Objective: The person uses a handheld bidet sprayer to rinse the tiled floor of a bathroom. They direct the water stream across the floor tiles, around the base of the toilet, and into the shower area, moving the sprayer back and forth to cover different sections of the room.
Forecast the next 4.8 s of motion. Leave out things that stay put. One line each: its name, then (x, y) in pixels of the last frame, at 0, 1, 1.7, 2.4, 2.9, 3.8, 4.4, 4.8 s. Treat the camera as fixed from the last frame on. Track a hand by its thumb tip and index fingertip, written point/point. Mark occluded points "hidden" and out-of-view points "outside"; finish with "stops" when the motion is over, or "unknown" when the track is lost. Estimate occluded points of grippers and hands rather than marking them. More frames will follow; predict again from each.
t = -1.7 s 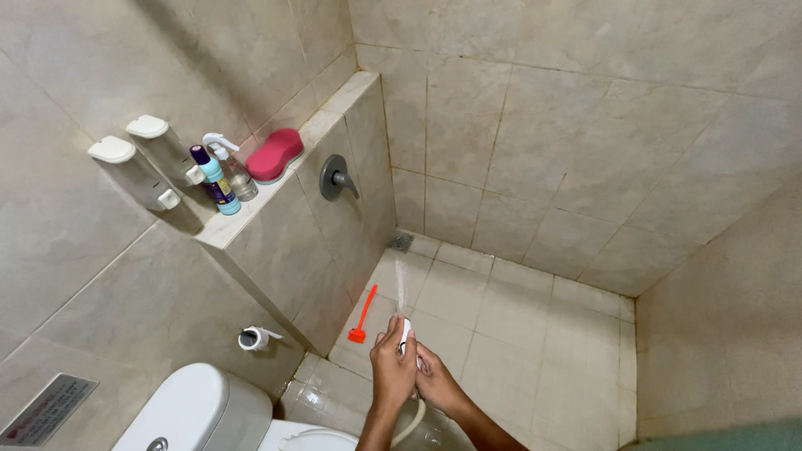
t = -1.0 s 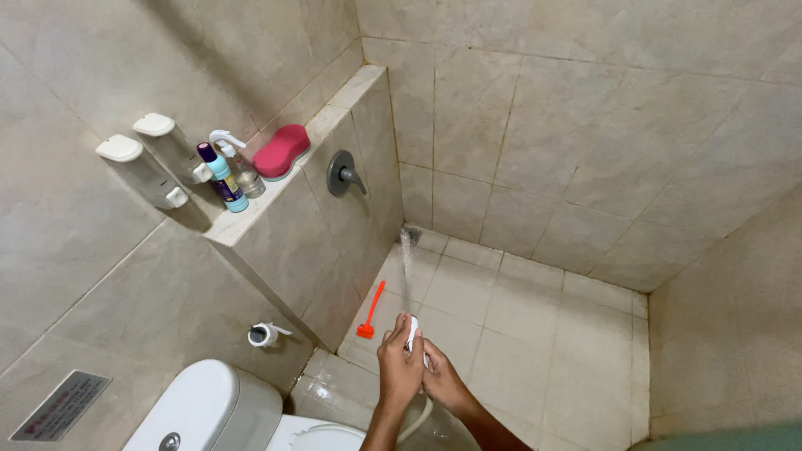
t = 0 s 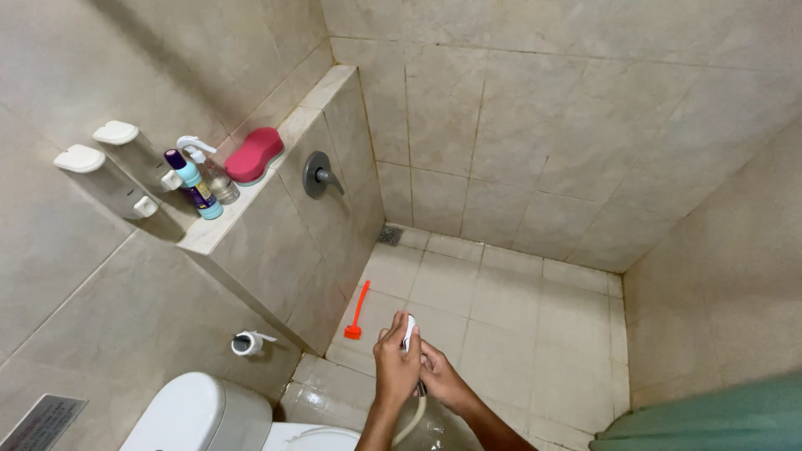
white handheld bidet sprayer: (410, 335) outside outside outside outside outside outside outside
left hand: (415, 331)/(405, 311) outside outside outside outside outside outside outside
right hand: (408, 360)/(400, 346) outside outside outside outside outside outside outside

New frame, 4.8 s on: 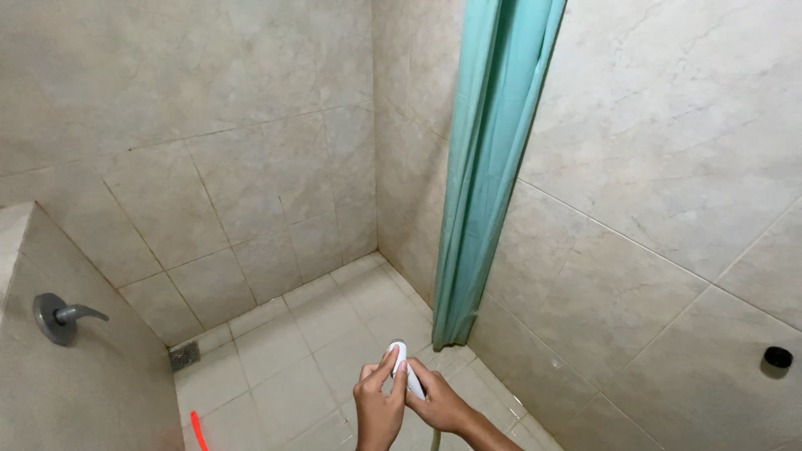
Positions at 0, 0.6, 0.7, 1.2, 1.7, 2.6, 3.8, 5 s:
white handheld bidet sprayer: (401, 362) (402, 361) (404, 359) (407, 354) (408, 354) (399, 349) (381, 340) (379, 342)
left hand: (402, 366)/(394, 347) (403, 366)/(394, 346) (405, 365)/(396, 343) (411, 360)/(400, 335) (412, 361)/(402, 335) (402, 359)/(392, 332) (387, 352)/(373, 322) (383, 355)/(371, 325)
right hand: (397, 388)/(395, 369) (399, 387)/(397, 370) (400, 385)/(398, 369) (403, 375)/(398, 364) (401, 379)/(398, 369) (394, 370)/(388, 360) (370, 370)/(367, 347) (373, 366)/(368, 346)

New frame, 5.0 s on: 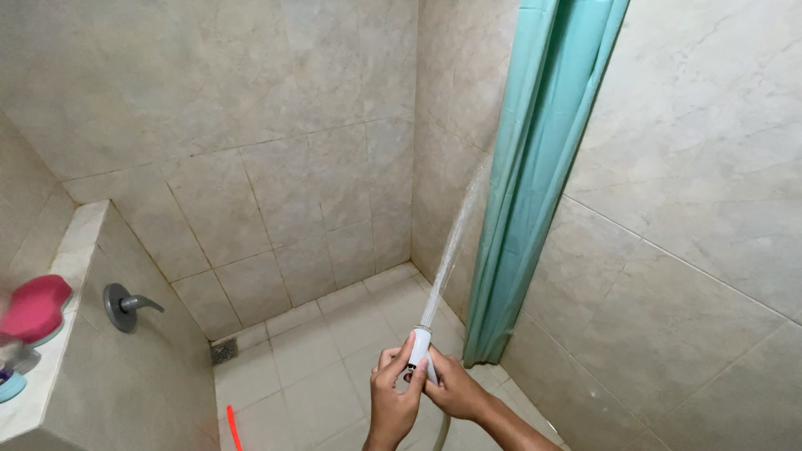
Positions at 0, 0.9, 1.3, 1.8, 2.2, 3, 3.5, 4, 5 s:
white handheld bidet sprayer: (421, 350) (391, 350) (377, 350) (375, 349) (389, 350) (414, 360) (416, 363) (424, 362) (423, 352)
left hand: (425, 362)/(414, 332) (398, 364)/(387, 337) (385, 364)/(372, 336) (382, 364)/(369, 335) (394, 361)/(384, 335) (419, 369)/(411, 346) (422, 371)/(413, 348) (430, 371)/(423, 347) (427, 368)/(420, 337)
right hand: (415, 373)/(410, 352) (391, 378)/(381, 350) (377, 378)/(366, 348) (375, 378)/(362, 345) (387, 374)/(378, 359) (410, 384)/(402, 373) (413, 388)/(403, 373) (420, 390)/(410, 368) (411, 387)/(410, 364)

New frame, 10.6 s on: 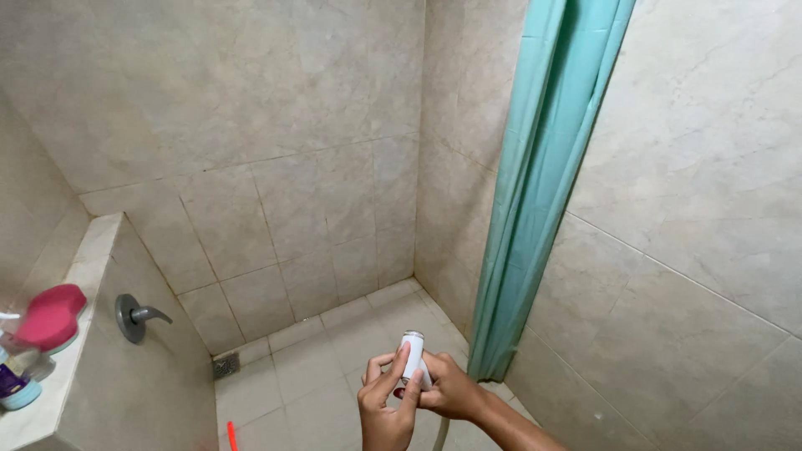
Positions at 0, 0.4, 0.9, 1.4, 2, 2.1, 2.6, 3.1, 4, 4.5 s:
right hand: (401, 391)/(400, 366) (401, 391)/(401, 370) (400, 391)/(399, 368) (400, 391)/(401, 370) (401, 382)/(404, 371) (402, 380)/(403, 368) (401, 386)/(406, 375) (403, 394)/(403, 374) (417, 376)/(417, 354) (421, 383)/(421, 362)

